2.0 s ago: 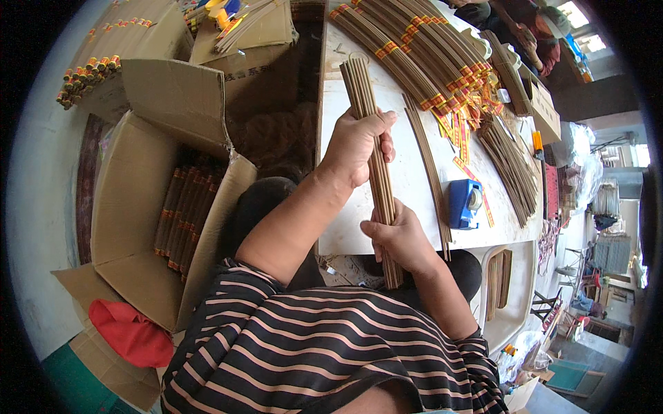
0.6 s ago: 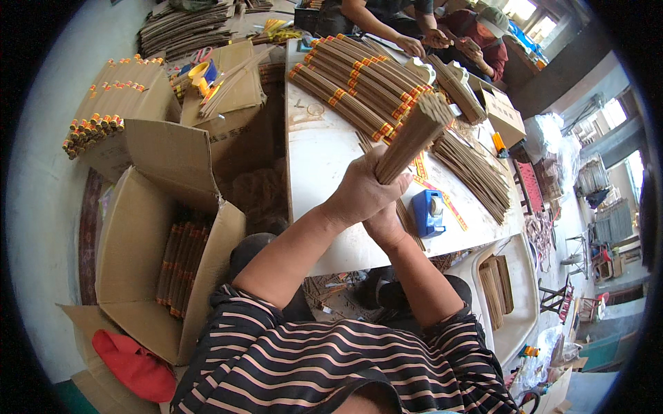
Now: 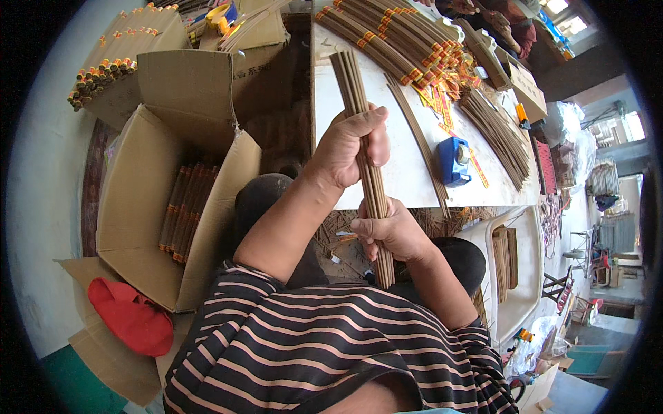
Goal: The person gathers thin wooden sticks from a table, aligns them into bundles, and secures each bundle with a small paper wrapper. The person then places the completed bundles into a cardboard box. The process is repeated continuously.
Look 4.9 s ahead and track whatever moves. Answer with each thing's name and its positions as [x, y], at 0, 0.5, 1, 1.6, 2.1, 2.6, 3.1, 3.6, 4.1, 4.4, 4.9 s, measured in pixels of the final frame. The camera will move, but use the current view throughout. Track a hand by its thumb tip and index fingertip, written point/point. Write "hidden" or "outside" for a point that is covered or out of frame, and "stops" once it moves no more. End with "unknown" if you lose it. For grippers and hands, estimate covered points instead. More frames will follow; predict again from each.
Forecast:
bundle of thin wooden sticks: [370, 168] [359, 167] [362, 164] [358, 162] [358, 160] [358, 161] [358, 163] [358, 159] [358, 159] [358, 158] [354, 149]
left hand: [380, 110]/[372, 119] [368, 110]/[359, 118] [372, 114]/[362, 121] [366, 107]/[356, 115] [368, 109]/[356, 118] [369, 111]/[357, 116] [367, 111]/[358, 117] [369, 112]/[359, 118] [369, 111]/[358, 118] [363, 106]/[352, 114] [362, 111]/[349, 116]
right hand: [353, 220]/[361, 216] [351, 211]/[361, 204] [353, 214]/[362, 208] [348, 214]/[361, 209] [353, 204]/[364, 199] [348, 216]/[360, 212] [348, 215]/[361, 211] [349, 208]/[363, 204] [348, 215]/[360, 209] [349, 216]/[361, 213] [351, 205]/[362, 203]

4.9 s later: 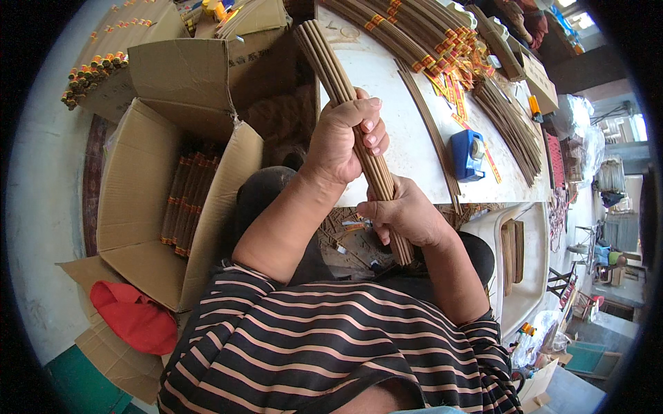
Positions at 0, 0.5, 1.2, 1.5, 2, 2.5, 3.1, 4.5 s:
bundle of thin wooden sticks: [366, 143] [364, 138] [361, 140] [360, 138] [362, 140] [374, 148] [367, 143] [307, 109]
left hand: [376, 102]/[360, 106] [379, 103]/[363, 114] [375, 100]/[360, 109] [372, 100]/[353, 110] [376, 95]/[363, 111] [378, 93]/[379, 109] [379, 95]/[371, 112] [290, 56]/[291, 81]
right hand: [361, 202]/[373, 200] [364, 195]/[379, 190] [368, 186]/[383, 182] [358, 202]/[370, 194] [360, 198]/[371, 193] [368, 207]/[378, 204] [362, 204]/[370, 198] [433, 232]/[437, 223]

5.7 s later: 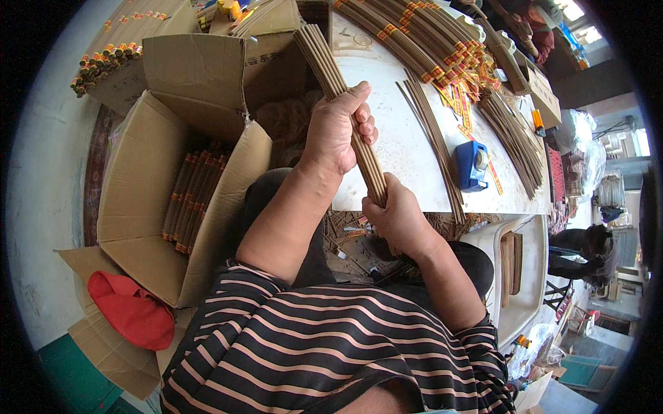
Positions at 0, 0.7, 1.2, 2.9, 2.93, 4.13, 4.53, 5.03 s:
bundle of thin wooden sticks: [359, 140] [365, 138] [370, 140] [328, 116] [323, 115] [354, 133] [358, 134] [353, 114]
few thin wooden sticks: hidden hidden hidden [393, 188] [398, 195] [430, 145] [430, 145] hidden
left hand: [366, 83]/[354, 105] [379, 90]/[367, 114] [376, 91]/[376, 111] [320, 64]/[321, 92] [311, 62]/[313, 90] [357, 77]/[349, 101] [360, 79]/[357, 107] [373, 86]/[366, 114]
right hand: [365, 202]/[374, 197] [367, 196]/[381, 193] [363, 209]/[373, 207] [411, 222]/[419, 215] [418, 228]/[426, 221] [356, 189]/[371, 187] [358, 194]/[369, 192] [372, 176]/[389, 166]

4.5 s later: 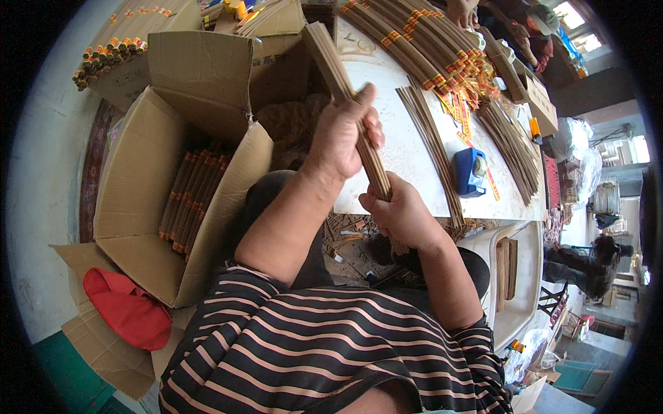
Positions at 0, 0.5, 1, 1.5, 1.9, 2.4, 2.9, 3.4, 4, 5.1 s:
bundle of thin wooden sticks: [363, 138] [359, 118] [361, 118] [361, 119] [336, 118] [306, 109] [350, 119] [357, 137] [358, 141] [360, 142]
few thin wooden sticks: hidden hidden hidden [379, 160] [378, 172] [432, 178] [426, 148] stops
left hand: [368, 84]/[363, 111] [381, 92]/[372, 118] [384, 95]/[375, 115] [380, 91]/[375, 111] [330, 67]/[328, 97] [294, 62]/[291, 82] [358, 78]/[347, 102] [359, 77]/[351, 100] [361, 78]/[351, 105] [358, 78]/[351, 109]
right hand: [360, 197]/[371, 195] [375, 180]/[391, 171] [376, 178]/[390, 172] [376, 179]/[385, 177] [396, 209]/[403, 205] [446, 224]/[453, 222] [422, 156]/[422, 157] [363, 187]/[381, 186] [360, 194]/[376, 198] [358, 196]/[371, 198]

